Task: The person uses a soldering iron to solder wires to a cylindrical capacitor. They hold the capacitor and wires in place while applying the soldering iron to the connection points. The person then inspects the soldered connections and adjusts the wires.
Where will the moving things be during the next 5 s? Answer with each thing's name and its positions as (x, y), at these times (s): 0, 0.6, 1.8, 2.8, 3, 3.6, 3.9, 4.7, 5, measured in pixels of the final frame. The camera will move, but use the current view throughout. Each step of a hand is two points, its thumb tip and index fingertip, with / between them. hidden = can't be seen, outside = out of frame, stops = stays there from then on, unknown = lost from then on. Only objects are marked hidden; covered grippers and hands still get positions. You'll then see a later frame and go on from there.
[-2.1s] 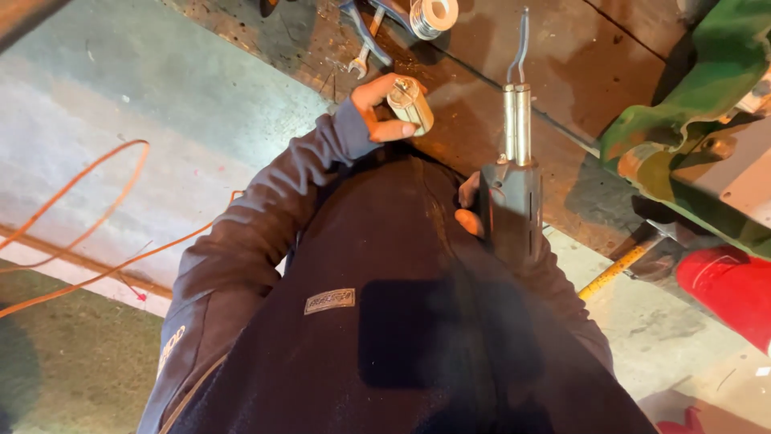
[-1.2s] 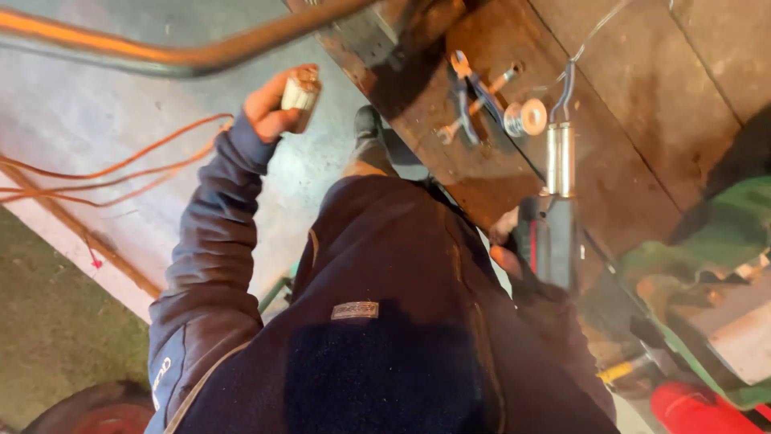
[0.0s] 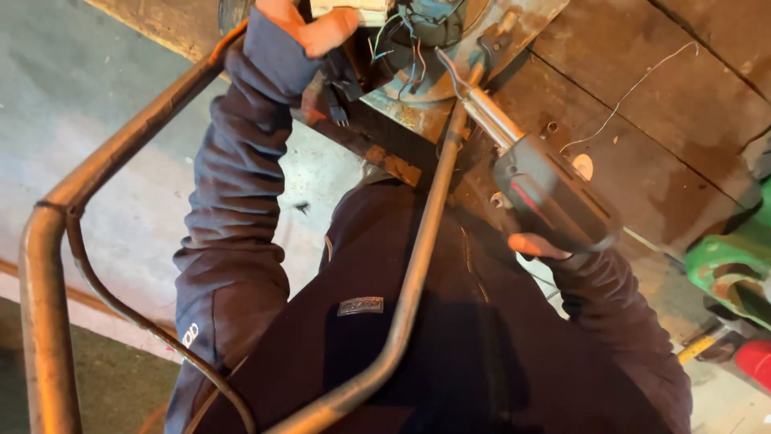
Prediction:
white cylindrical capacitor: hidden (370, 87) (433, 80) (450, 62) (446, 60) (439, 57) (436, 58) (458, 58) (468, 63)
black soldering gun: (545, 187) (542, 185) (550, 185) (577, 179) (570, 178) (582, 183) (588, 186) (543, 144) (538, 146)
right hand: (512, 239)/(519, 195) (504, 235)/(510, 200) (502, 233)/(508, 188) (533, 237)/(531, 181) (522, 241)/(522, 209) unknown

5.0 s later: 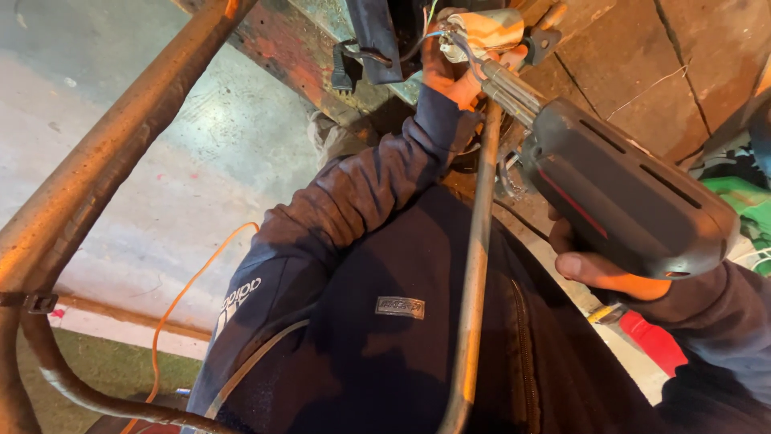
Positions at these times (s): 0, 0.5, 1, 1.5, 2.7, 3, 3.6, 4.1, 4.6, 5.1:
white cylindrical capacitor: (483, 33) (487, 25) (489, 18) stops
left hand: (497, 59)/(481, 37) (492, 60)/(484, 33) (490, 54)/(495, 39) (476, 41)/(490, 35) (490, 52)/(489, 35) (493, 49)/(493, 30) (496, 41)/(492, 28) (495, 40)/(495, 21) (497, 44)/(494, 21) (480, 46)/(477, 16)

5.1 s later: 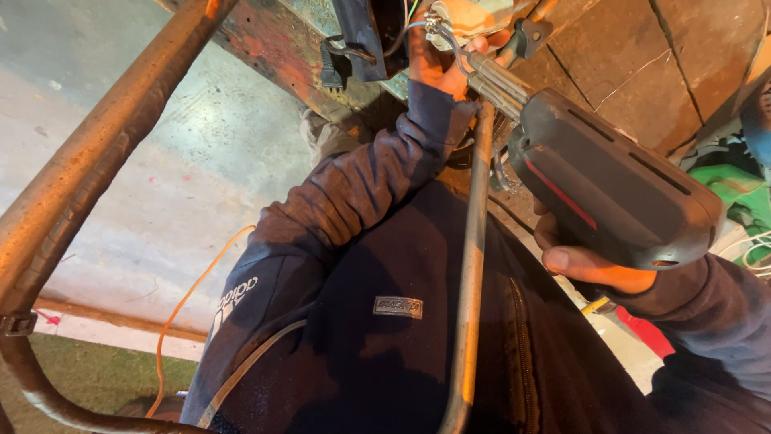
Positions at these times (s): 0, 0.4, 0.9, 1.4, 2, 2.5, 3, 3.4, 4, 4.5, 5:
left hand: (462, 45)/(458, 15) (476, 51)/(454, 13) (479, 48)/(471, 27) (478, 43)/(465, 20) (475, 46)/(459, 16) (486, 45)/(470, 28) (494, 45)/(479, 30) (482, 46)/(479, 30) (486, 47)/(480, 31) (481, 49)/(481, 32) (490, 51)/(485, 28)
right hand: (549, 262)/(538, 186) (548, 261)/(540, 183) (547, 260)/(538, 205) (550, 261)/(540, 208) (550, 261)/(542, 199) (552, 261)/(543, 193) (552, 259)/(541, 189) (553, 259)/(543, 194) (553, 261)/(542, 204) stops

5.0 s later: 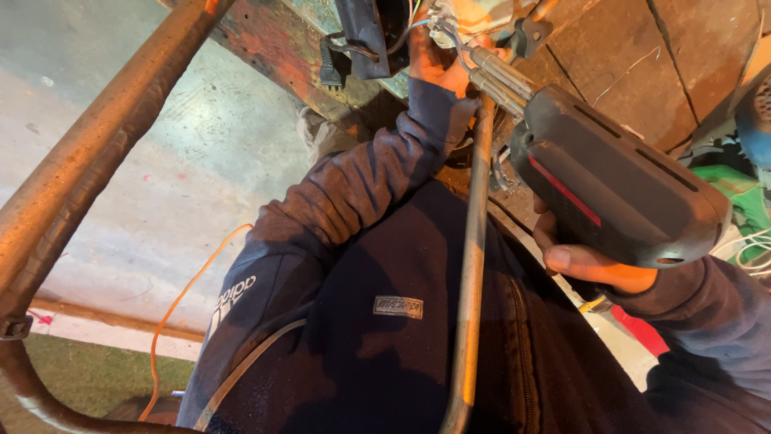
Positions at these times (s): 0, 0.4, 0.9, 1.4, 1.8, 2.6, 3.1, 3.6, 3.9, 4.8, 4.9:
left hand: (486, 56)/(481, 34) (484, 59)/(479, 35) (478, 51)/(474, 33) (475, 50)/(463, 27) (473, 53)/(460, 28) (473, 53)/(457, 22) (467, 52)/(458, 29) (472, 49)/(453, 20) (473, 45)/(451, 14) (469, 54)/(454, 24) (471, 52)/(451, 20)

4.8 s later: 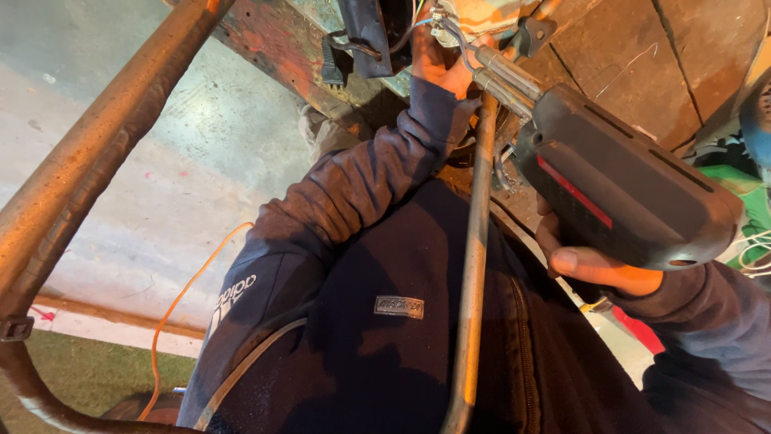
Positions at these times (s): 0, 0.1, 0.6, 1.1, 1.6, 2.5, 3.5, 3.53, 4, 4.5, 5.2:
black soldering gun: (622, 175) (621, 175) (632, 176) (653, 177) (654, 177) (669, 176) stops
left hand: (475, 50)/(460, 20) (477, 49)/(457, 16) (479, 50)/(465, 26) (486, 46)/(468, 10) (484, 53)/(458, 9) (487, 51)/(467, 12) (484, 48)/(476, 18) stops
right hand: (555, 260)/(544, 200) (555, 261)/(544, 198) (558, 264)/(548, 204) (569, 258)/(558, 190) (577, 258)/(570, 157) (584, 258)/(558, 187) stops

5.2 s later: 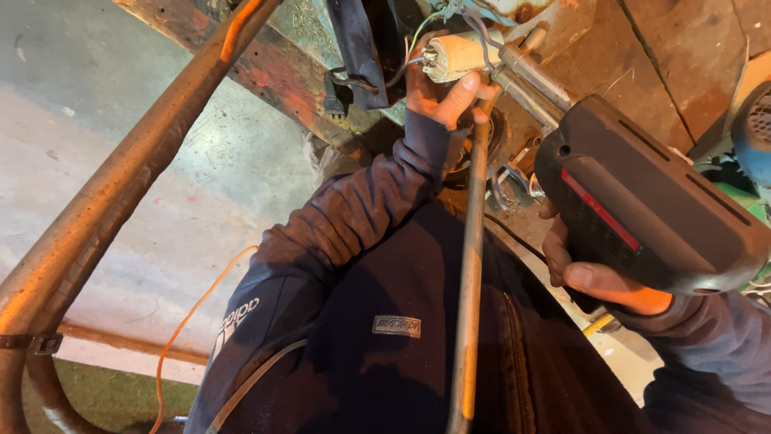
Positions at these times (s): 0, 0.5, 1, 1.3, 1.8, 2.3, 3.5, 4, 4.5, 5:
white cylindrical capacitor: (463, 54) (463, 56) (462, 57) (464, 57) (466, 56) (464, 76) (397, 83) (411, 3) outside outside
black soldering gun: (644, 193) (647, 193) (649, 194) (653, 193) (650, 191) (712, 206) (530, 213) (556, 210) (554, 194) (570, 191)
left hand: (469, 78)/(461, 49) (470, 78)/(464, 48) (469, 78)/(469, 54) (471, 78)/(469, 56) (472, 79)/(468, 50) (465, 99)/(448, 45) (401, 96)/(397, 55) (401, 3)/outside outside (401, 7)/outside
right hand: (567, 275)/(547, 206) (569, 278)/(549, 203) (571, 277)/(549, 206) (574, 276)/(548, 205) (574, 275)/(550, 205) (663, 268)/(642, 202) (522, 233)/(551, 216) (556, 231)/(583, 216) (545, 212)/(575, 183) (565, 215)/(592, 189)

